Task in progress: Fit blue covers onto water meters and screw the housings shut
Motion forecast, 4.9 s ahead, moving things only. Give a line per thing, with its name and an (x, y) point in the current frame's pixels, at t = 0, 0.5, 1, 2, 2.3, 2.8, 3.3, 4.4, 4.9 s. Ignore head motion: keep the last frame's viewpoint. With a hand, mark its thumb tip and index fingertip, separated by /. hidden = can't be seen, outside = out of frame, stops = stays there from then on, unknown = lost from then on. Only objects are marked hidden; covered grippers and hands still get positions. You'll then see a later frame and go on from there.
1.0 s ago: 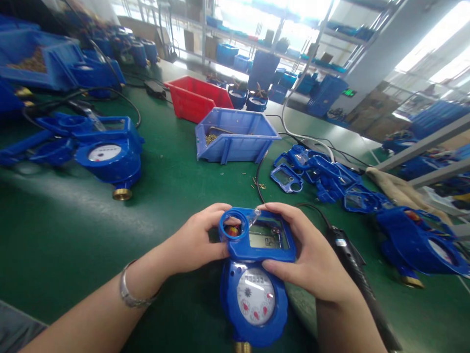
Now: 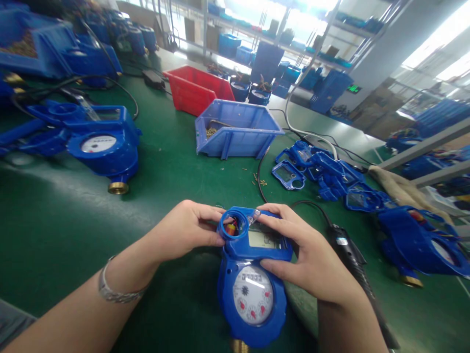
blue water meter: (252, 285) (253, 286) (254, 285) (256, 287) (255, 287) (255, 287) (254, 288) (263, 272) (259, 269)
left hand: (231, 243)/(242, 226) (241, 242)/(236, 213) (253, 250)/(242, 222) (255, 248)/(243, 220) (253, 249)/(243, 221) (253, 250)/(243, 223) (254, 251)/(244, 224) (232, 259)/(234, 236) (252, 272)/(252, 261)
right hand: (260, 258)/(251, 218) (261, 262)/(253, 223) (264, 260)/(255, 223) (284, 273)/(267, 221) (279, 273)/(265, 223) (303, 220)/(276, 202) (270, 209)/(257, 221) (285, 307)/(301, 283) (318, 315)/(298, 297)

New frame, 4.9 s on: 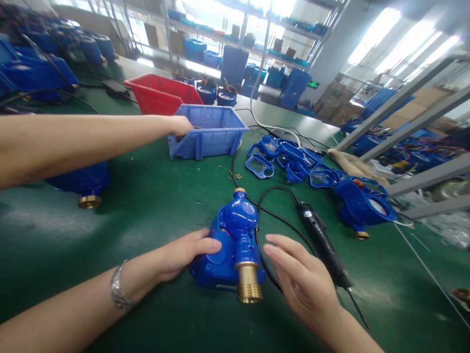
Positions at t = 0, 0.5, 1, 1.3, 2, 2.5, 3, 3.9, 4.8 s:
blue water meter: (234, 245) (227, 240) (216, 230) (214, 223) stops
bunch of small screws: (235, 176) (235, 176) (235, 176) (235, 176) (243, 178) (263, 187) (237, 208) (247, 210) (247, 219)
left hand: (225, 246)/(230, 242) (221, 240)/(225, 235) (209, 228)/(219, 229) (205, 218)/(214, 222) (205, 220)/(215, 222) (206, 219)/(217, 222) (207, 219)/(220, 220) (206, 220)/(217, 222) (205, 221)/(215, 222)
right hand: (277, 265)/(261, 255) (241, 245)/(235, 247) (230, 220)/(217, 208) (242, 176)/(244, 174) (236, 174)/(238, 174) (263, 185)/(265, 186) (235, 209)/(239, 213) (251, 209)/(248, 208) (251, 219)/(253, 215)

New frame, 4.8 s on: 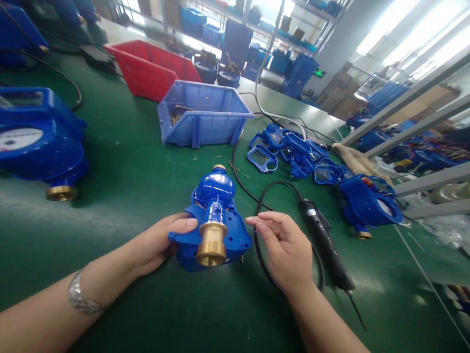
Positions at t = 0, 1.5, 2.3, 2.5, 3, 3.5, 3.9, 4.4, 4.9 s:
black electric screwdriver: (327, 244) (327, 244) (327, 244) (327, 244) (317, 228) (338, 218) (405, 185) (301, 152) (303, 159)
bunch of small screws: (251, 221) (226, 289) hidden hidden hidden hidden hidden hidden hidden
right hand: (255, 221)/(257, 216) (241, 273)/(239, 270) (197, 254)/(201, 258) (200, 263)/(212, 253) (317, 232)/(322, 219) unknown

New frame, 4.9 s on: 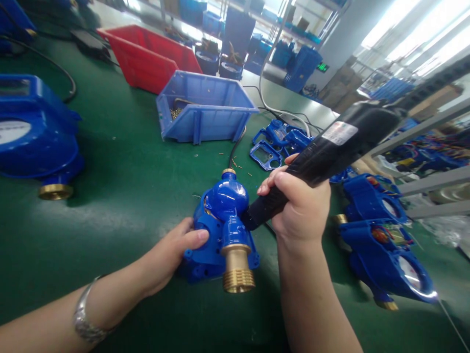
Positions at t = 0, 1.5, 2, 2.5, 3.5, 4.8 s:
blue water meter: (224, 230) hidden hidden (211, 252) (213, 263) hidden
black electric screwdriver: (323, 162) (390, 242) (381, 244) hidden hidden hidden
right hand: (276, 177)/(290, 163) (324, 242)/(340, 217) (321, 245)/(337, 211) unknown

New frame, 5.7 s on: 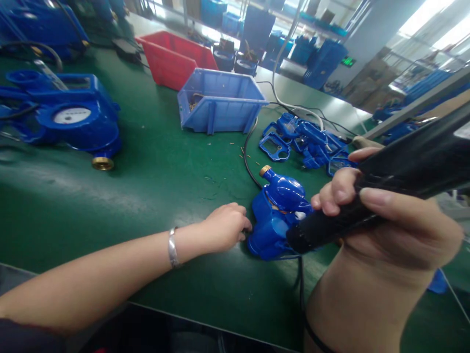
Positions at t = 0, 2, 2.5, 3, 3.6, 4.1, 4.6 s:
blue water meter: (279, 214) (267, 220) (248, 222) (235, 222) (234, 223) (225, 215) (222, 216)
black electric screwdriver: (386, 186) hidden (368, 122) (316, 141) (306, 143) outside (313, 208)
left hand: (244, 234)/(247, 236) (259, 230)/(251, 221) (238, 227)/(234, 221) (235, 226)/(233, 218) (236, 226)/(234, 219) (209, 219)/(213, 214) (184, 217)/(210, 209)

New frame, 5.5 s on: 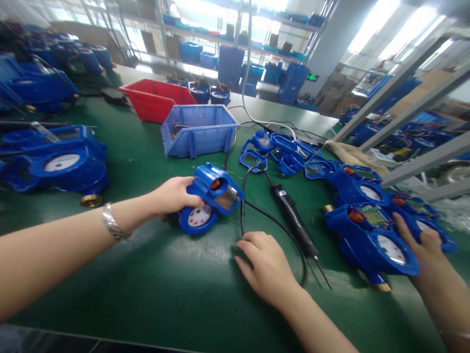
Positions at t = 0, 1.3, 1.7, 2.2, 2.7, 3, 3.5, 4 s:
blue water meter: (206, 201) (203, 218) (204, 216) (205, 217) (208, 222) (211, 222) stops
blue meter cover with window: (220, 187) (209, 184) (212, 181) (212, 181) (206, 185) (206, 182) (203, 182) (202, 181)
left hand: (205, 204)/(205, 193) (172, 228)/(189, 206) (186, 251)/(202, 213) (187, 257)/(214, 218) (198, 265)/(214, 222) (194, 264)/(217, 223) (219, 263)/(216, 226) (220, 255)/(216, 221)
right hand: (243, 254)/(239, 248) (205, 204)/(227, 172) (207, 199)/(231, 173) (207, 193)/(231, 174) (235, 193)/(239, 184) (216, 258)/(218, 229) (200, 260)/(225, 223) (200, 254)/(218, 222)

